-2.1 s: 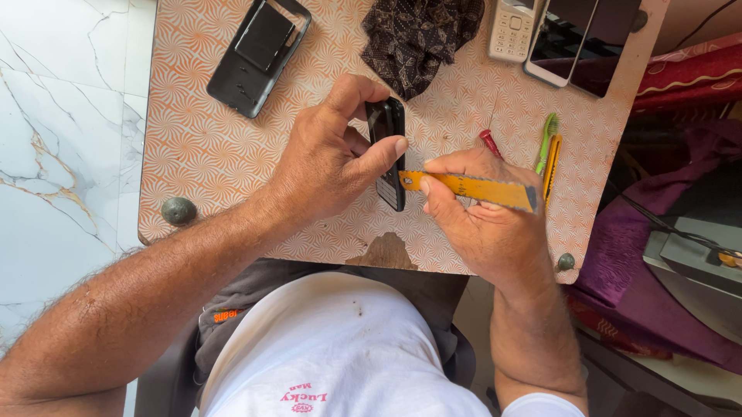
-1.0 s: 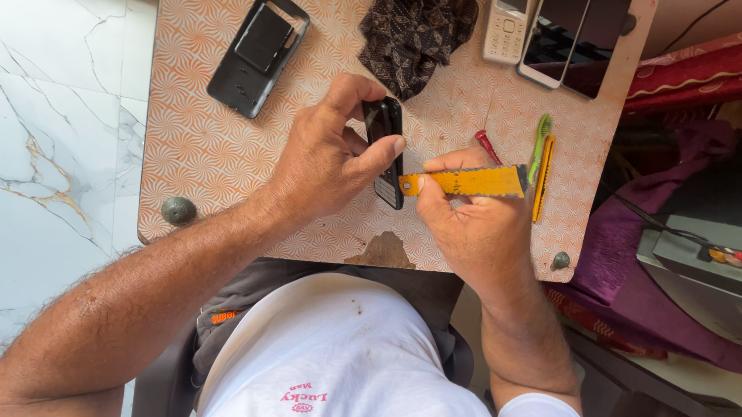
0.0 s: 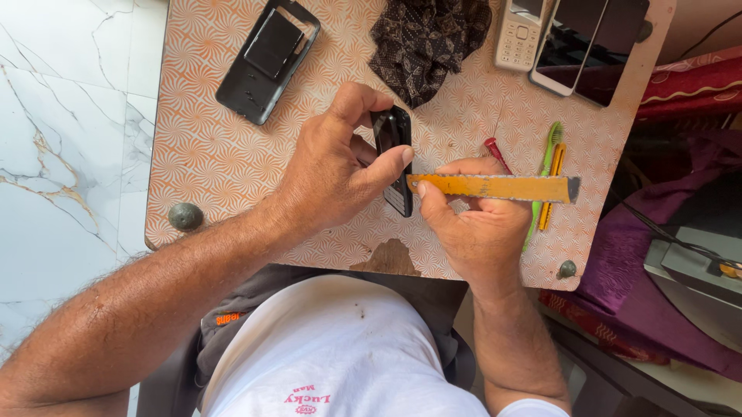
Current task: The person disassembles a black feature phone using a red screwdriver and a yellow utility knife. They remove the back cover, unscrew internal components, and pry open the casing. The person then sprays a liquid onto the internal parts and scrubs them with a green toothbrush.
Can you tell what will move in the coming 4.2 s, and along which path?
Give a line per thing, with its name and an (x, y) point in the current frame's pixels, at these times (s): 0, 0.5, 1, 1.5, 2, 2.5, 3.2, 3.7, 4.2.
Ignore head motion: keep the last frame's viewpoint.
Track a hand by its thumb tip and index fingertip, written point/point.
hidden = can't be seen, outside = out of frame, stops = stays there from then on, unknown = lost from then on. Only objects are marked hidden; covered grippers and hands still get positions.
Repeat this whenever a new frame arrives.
yellow utility knife blade: (493, 186) (477, 198) (473, 203) (472, 206) (473, 204) (475, 201) (562, 218) (541, 158) (535, 164)
left hand: (401, 150)/(384, 101) (401, 152)/(383, 102) (403, 157)/(379, 103) (402, 156)/(383, 103) (401, 156)/(383, 103) (400, 154)/(381, 101) (404, 153)/(385, 100) (397, 158)/(375, 91) (401, 164)/(394, 87)
right hand: (425, 185)/(440, 172) (420, 182)/(429, 172) (414, 187)/(423, 172) (415, 187)/(424, 172) (416, 187)/(425, 174) (417, 203)/(425, 186) (487, 213)/(498, 197) (521, 191)/(536, 169) (413, 218)/(430, 164)

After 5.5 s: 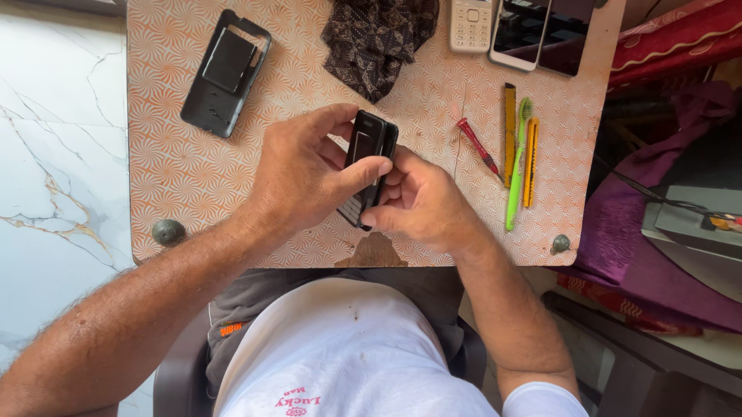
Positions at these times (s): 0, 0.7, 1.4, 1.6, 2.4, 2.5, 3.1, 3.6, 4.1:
black feature phone body: (371, 170) (384, 167) (402, 162) (400, 165) (398, 169) (395, 168) (405, 155) (404, 166) (394, 171)
black phone front cover with keypad: (363, 168) (339, 155) (279, 128) (294, 128) (279, 135) (279, 135) (279, 135) (279, 135) (277, 84)
left hand: (380, 164)/(358, 110) (333, 120)/(353, 125) (278, 97)/(271, 77) (299, 101)/(292, 80) outside outside (393, 296)/(404, 263) (318, 150)/(267, 57) (303, 102)/(257, 25)
right hand: (365, 219)/(359, 152) (385, 206)/(377, 161) (399, 201)/(395, 146) (397, 205)/(394, 148) (399, 209)/(393, 147) (395, 210)/(390, 149) (405, 200)/(400, 139) (402, 203)/(401, 141) (395, 208)/(394, 138)

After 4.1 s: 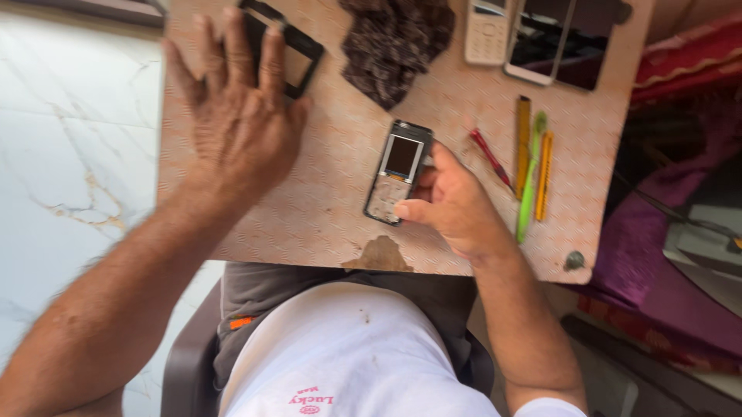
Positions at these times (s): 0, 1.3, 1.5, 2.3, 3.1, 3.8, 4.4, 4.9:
black feature phone body: (399, 173) (386, 164) (388, 165) (393, 169) (379, 171) stops
left hand: (313, 101)/(274, 25) (371, 205)/(372, 173) (370, 219)/(371, 170) (381, 208)/(368, 136) (371, 178)/(389, 156) (372, 173)/(388, 160) stops
right hand: (397, 209)/(401, 141) (393, 172)/(403, 133) (405, 159)/(416, 124) (429, 137)/(425, 133) (377, 169)/(392, 128) (375, 149)/(388, 132) (401, 128)/(386, 129) (388, 148)/(386, 127)

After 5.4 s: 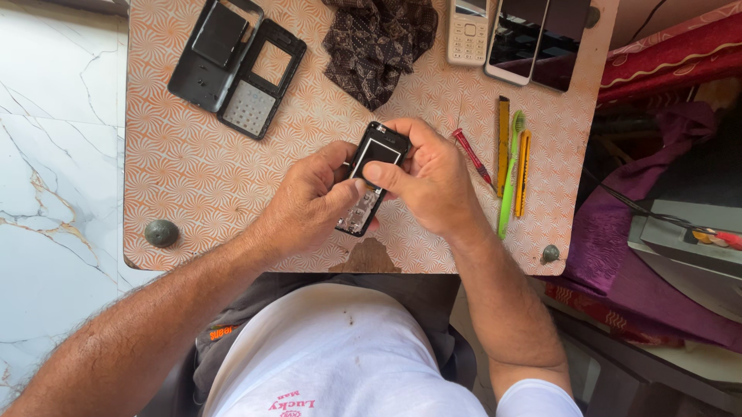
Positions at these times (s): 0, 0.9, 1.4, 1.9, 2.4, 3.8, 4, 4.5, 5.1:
left hand: (362, 182)/(377, 165) (360, 182)/(377, 167) (359, 181)/(375, 162) (357, 181)/(374, 164) (359, 180)/(374, 165) (363, 187)/(374, 175) (364, 186)/(375, 172) (362, 183)/(374, 168) (353, 195)/(379, 151)
right hand: (374, 169)/(375, 138) (383, 169)/(372, 130) (392, 162)/(372, 128) (395, 150)/(371, 126) (372, 161)/(370, 132) (394, 138)/(373, 140) (384, 157)/(371, 140) (382, 149)/(377, 140) (384, 186)/(406, 111)

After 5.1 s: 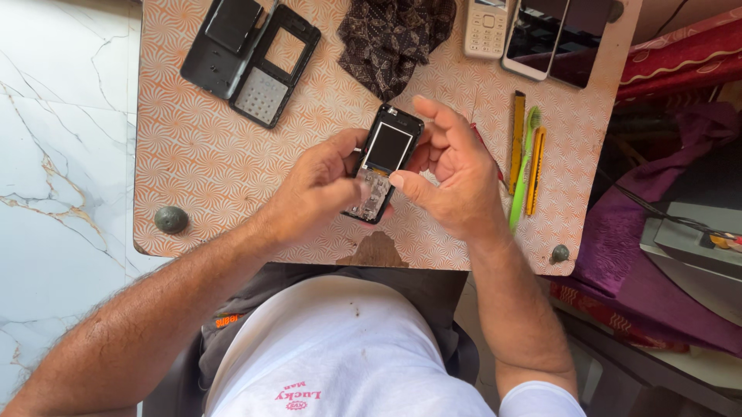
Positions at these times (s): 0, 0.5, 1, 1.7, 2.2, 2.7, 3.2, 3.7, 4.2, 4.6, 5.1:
black feature phone body: (383, 163) (381, 160) (383, 159) (389, 163) (390, 165) (390, 171) (393, 169) (395, 177) (396, 180) (396, 182) (395, 186)
left hand: (362, 188)/(389, 144) (356, 191)/(384, 137) (359, 193)/(385, 138) (374, 200)/(392, 144) (348, 209)/(394, 143) (370, 196)/(399, 150) (376, 193)/(403, 148) (377, 197)/(406, 158) (375, 201)/(407, 162) stops
right hand: (394, 179)/(419, 103) (387, 174)/(407, 124) (390, 196)/(411, 193) (376, 198)/(389, 200) (383, 200)/(389, 201) (440, 162)/(442, 118) (432, 144)/(428, 130) (442, 152)/(441, 136) (446, 159)/(446, 139) (445, 161)/(444, 140) (447, 173)/(446, 144)

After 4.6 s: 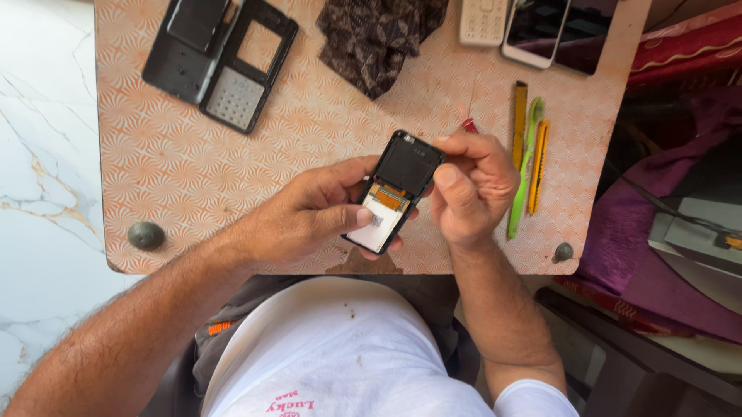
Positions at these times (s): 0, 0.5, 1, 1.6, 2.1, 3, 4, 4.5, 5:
left hand: (371, 215)/(405, 171) (368, 216)/(405, 173) (369, 225)/(413, 188) (368, 222)/(414, 187) (368, 222)/(411, 187) (370, 217)/(413, 181) (368, 219)/(409, 178) (369, 221)/(407, 176) (361, 228)/(409, 174)
right hand: (447, 170)/(446, 146) (448, 182)/(448, 150) (447, 193)/(449, 159) (450, 181)/(440, 152) (455, 176)/(441, 149) (452, 172)/(446, 150) (454, 175)/(446, 153) (453, 177)/(447, 153) (449, 183)/(445, 156)

